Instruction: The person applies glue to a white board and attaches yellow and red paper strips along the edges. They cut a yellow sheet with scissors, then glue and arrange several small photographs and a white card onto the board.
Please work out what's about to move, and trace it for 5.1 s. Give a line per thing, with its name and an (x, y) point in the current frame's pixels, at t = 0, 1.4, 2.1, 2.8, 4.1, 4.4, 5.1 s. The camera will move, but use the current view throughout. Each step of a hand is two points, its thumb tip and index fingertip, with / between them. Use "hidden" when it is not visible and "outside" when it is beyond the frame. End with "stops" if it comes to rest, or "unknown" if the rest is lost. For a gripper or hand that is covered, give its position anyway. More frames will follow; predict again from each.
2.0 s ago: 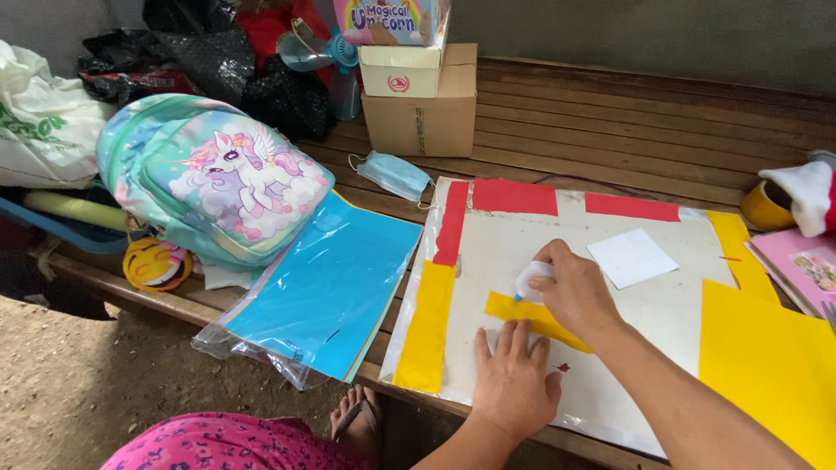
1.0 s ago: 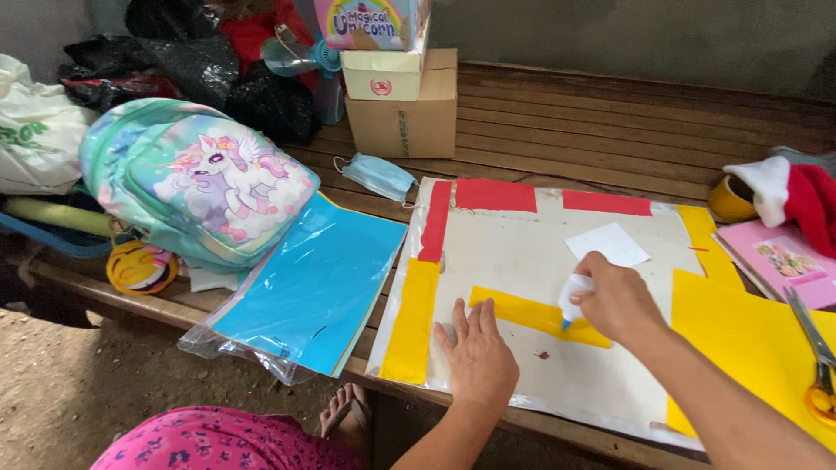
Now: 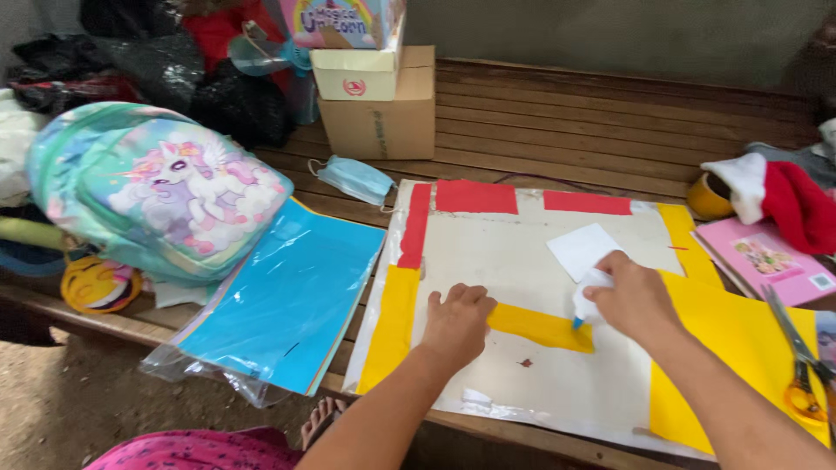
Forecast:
white glue bottle with blue tip: (589, 295) (638, 316) stops
yellow paper strip: (533, 326) (569, 324) (566, 327) (528, 268) (523, 197) stops
left hand: (480, 328)/(490, 306) (515, 356)/(511, 342) (496, 339)/(502, 332) (487, 245)/(486, 250) (480, 195)/(481, 184) (535, 221)/(535, 202) (521, 224)/(506, 194)
right hand: (591, 293)/(605, 271) (602, 301)/(605, 286) (594, 321)/(596, 305) (584, 285)/(582, 281) (572, 200)/(579, 198) (570, 198)/(576, 196) (535, 223)/(549, 200)

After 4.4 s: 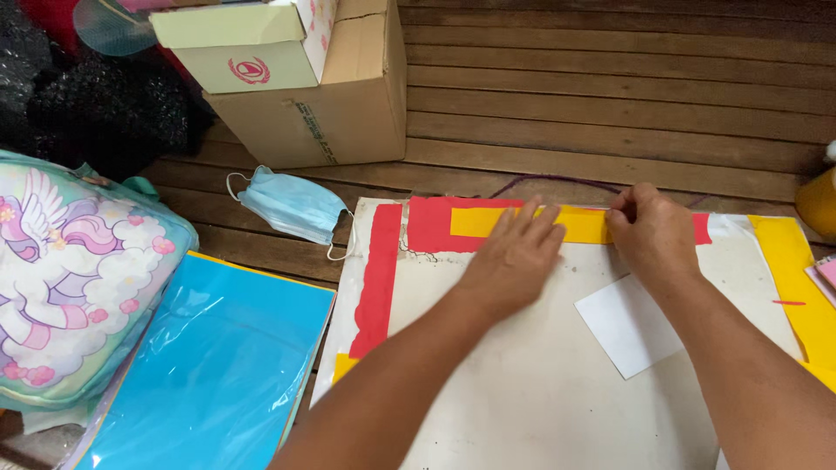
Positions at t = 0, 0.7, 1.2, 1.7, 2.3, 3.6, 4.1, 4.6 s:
yellow paper strip: (533, 222) (539, 231) (535, 228) (515, 259) stops
yellow paper sheet: (822, 379) (822, 379) (822, 379) (822, 379) (822, 379) (754, 450) (757, 448) (611, 353)
left hand: (561, 260)/(559, 225) (539, 264)/(513, 211) (526, 258)/(507, 213) (451, 284)/(404, 243) outside outside (817, 403)/(796, 358) (573, 408)/(565, 375)
right hand: (612, 211)/(622, 207) (559, 257)/(579, 214) (551, 255)/(558, 219) (709, 292)/(724, 247) outside outside outside outside

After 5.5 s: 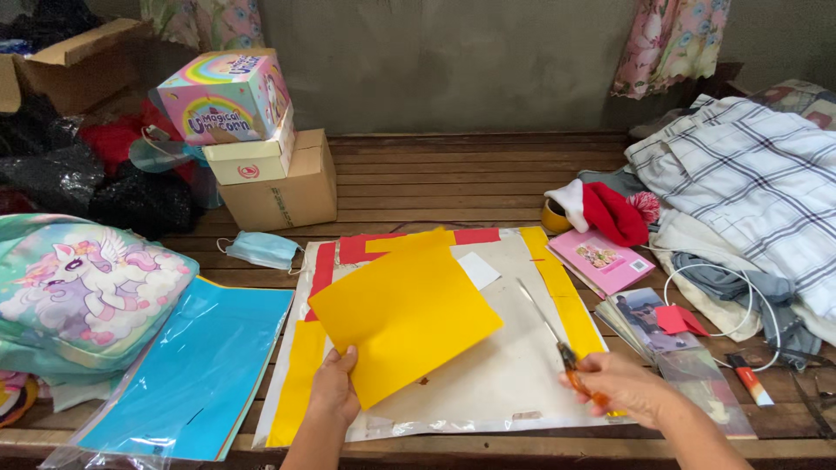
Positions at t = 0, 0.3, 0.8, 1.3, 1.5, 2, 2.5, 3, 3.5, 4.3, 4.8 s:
yellow paper sheet: (405, 317) (404, 306) (422, 304) (422, 301) (427, 304) (427, 301) (430, 297) (411, 290) (435, 313) (409, 317) (405, 318)
orange-handled scissors: (564, 350) (543, 379) (532, 363) (528, 357) (525, 346) (525, 344) (519, 326) (504, 303) (495, 307) (488, 305) (474, 296)
left hand: (352, 348)/(355, 337) (356, 342)/(360, 330) (369, 337)/(376, 325) (371, 333)/(376, 322) (374, 333)/(380, 321) (372, 331)/(379, 321) (377, 326)/(384, 314) (367, 328)/(372, 309) (422, 263)/(422, 237) (416, 275)/(416, 265) (416, 278)/(420, 265)
right hand: (564, 379)/(572, 388) (552, 399)/(553, 413) (537, 388)/(542, 397) (536, 378)/(539, 391) (535, 369)/(530, 383) (529, 375)/(532, 382) (518, 353)/(523, 364) (509, 331)/(513, 341) (511, 356)/(524, 357) (506, 358)/(524, 351) (493, 351)/(504, 334)

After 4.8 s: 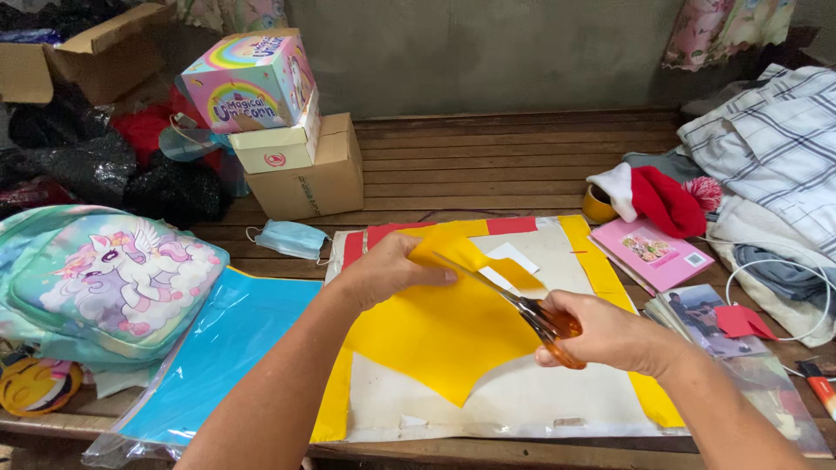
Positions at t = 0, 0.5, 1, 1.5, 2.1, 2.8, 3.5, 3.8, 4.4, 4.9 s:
white glue bottle with blue tip: hidden hidden (506, 314) (506, 314) (506, 314) (538, 279) (399, 335) (400, 341) (445, 325) (402, 336)
yellow paper sheet: (441, 326) (428, 336) (407, 329) (231, 308) (230, 320) stops
orange-handled scissors: (525, 308) (496, 305) (498, 305) (675, 336) (667, 334) stops
yellow paper strip: hidden hidden hidden (498, 377) (498, 377) (454, 341) (443, 344) (443, 344) (432, 352) (442, 344)
left hand: (451, 279)/(454, 263) (445, 300)/(449, 285) (393, 300)/(391, 285) (145, 295)/(143, 275) (366, 309)/(369, 307) (449, 354)/(442, 323) (478, 417)/(453, 380) (478, 422)/(456, 381) (429, 389)/(414, 367) (395, 374)/(390, 359)
right hand: (537, 359)/(548, 339) (518, 351)/(531, 334) (511, 335)/(521, 329) (670, 348)/(709, 352) (608, 308)/(608, 307) (531, 282)/(540, 261) (401, 339)/(399, 319) (401, 340)/(397, 323) (446, 325)/(441, 304) (406, 339)/(402, 319)

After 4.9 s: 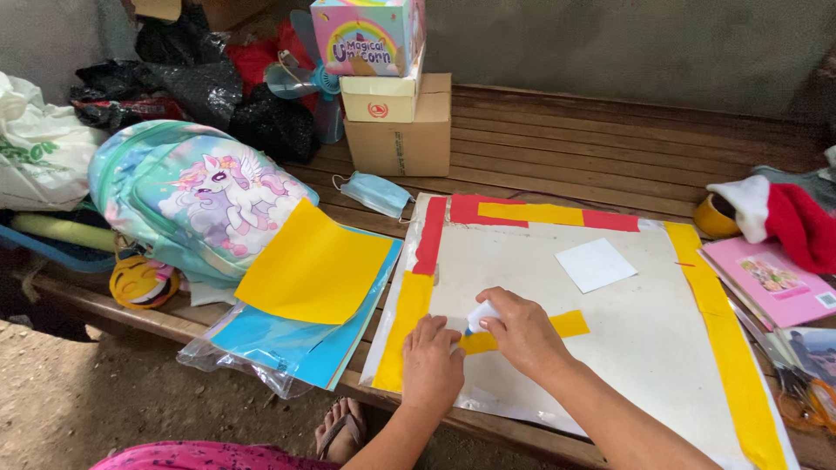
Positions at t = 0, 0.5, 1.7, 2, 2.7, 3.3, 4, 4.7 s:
white glue bottle with blue tip: (481, 317) (478, 326) (571, 302) (491, 330) (588, 300) (589, 304) (612, 304) (635, 320)
yellow paper strip: (520, 334) (521, 335) (513, 336) (524, 332) (522, 335) (519, 332) (518, 328) (474, 224)
left hand: (460, 354)/(456, 337) (448, 354)/(453, 335) (455, 347)/(450, 338) (456, 346)/(452, 340) (460, 347)/(456, 343) (457, 343)/(457, 336) (457, 336)/(465, 333) (461, 192)/(464, 190)
right hand: (483, 322)/(482, 300) (480, 325)/(478, 307) (565, 307)/(568, 288) (491, 335)/(494, 315) (587, 302)/(591, 285) (591, 305)/(595, 288) (613, 308)/(621, 295) (479, 289)/(492, 264)

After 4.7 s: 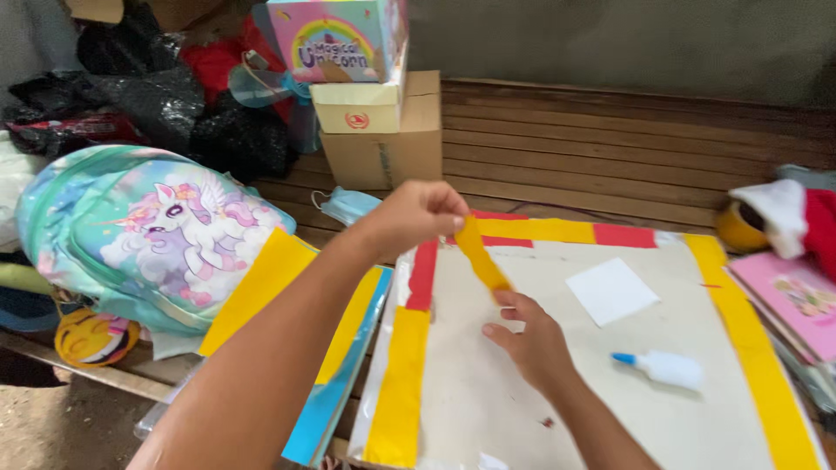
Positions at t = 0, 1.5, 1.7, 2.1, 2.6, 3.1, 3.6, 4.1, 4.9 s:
yellow paper strip: (481, 258) (413, 258) (411, 257) (412, 258) (412, 257) (411, 271) (413, 266) (412, 232) (406, 263)
left hand: (464, 223)/(468, 219) (419, 201)/(415, 205) (419, 208)/(424, 207) (422, 211)/(424, 210) (420, 210)/(418, 205) (425, 246)/(427, 234) (431, 265)/(424, 232) (442, 275)/(411, 236) (571, 338)/(564, 326)
right hand: (487, 329)/(500, 298) (416, 300)/(424, 293) (412, 296)/(415, 298) (413, 294)/(415, 297) (416, 294)/(416, 299) (416, 301)/(415, 306) (414, 353)/(417, 334) (639, 443)/(633, 410) (669, 397)/(671, 353)

